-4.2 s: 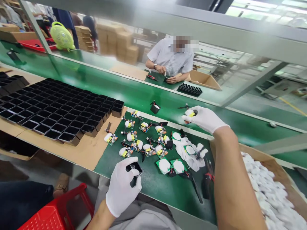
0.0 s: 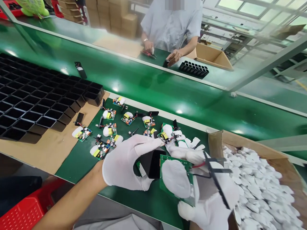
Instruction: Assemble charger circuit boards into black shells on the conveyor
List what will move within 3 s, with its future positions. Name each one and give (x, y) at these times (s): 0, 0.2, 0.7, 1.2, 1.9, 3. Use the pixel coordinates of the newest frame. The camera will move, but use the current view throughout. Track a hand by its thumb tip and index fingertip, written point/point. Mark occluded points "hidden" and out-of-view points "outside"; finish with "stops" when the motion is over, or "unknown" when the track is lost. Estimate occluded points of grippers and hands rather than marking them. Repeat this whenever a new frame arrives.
green circuit board with white pad and black plug cap: (177, 178) (169, 172) (165, 168) (162, 166) (162, 165) (156, 159)
left hand: (149, 170)/(163, 141) (149, 172)/(163, 142) (151, 172)/(164, 140) (154, 175)/(162, 139) (155, 176)/(162, 140) (157, 176)/(163, 145)
right hand: (162, 193)/(177, 160) (152, 186)/(170, 172) (150, 182)/(168, 164) (147, 178)/(165, 159) (148, 173)/(164, 163) (141, 172)/(155, 143)

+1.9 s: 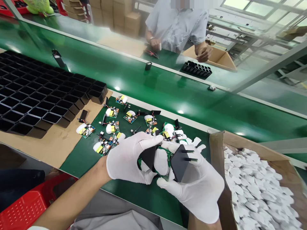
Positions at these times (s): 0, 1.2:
green circuit board with white pad and black plug cap: (165, 162) (159, 156)
right hand: (151, 169)/(167, 160) (144, 168)/(159, 141)

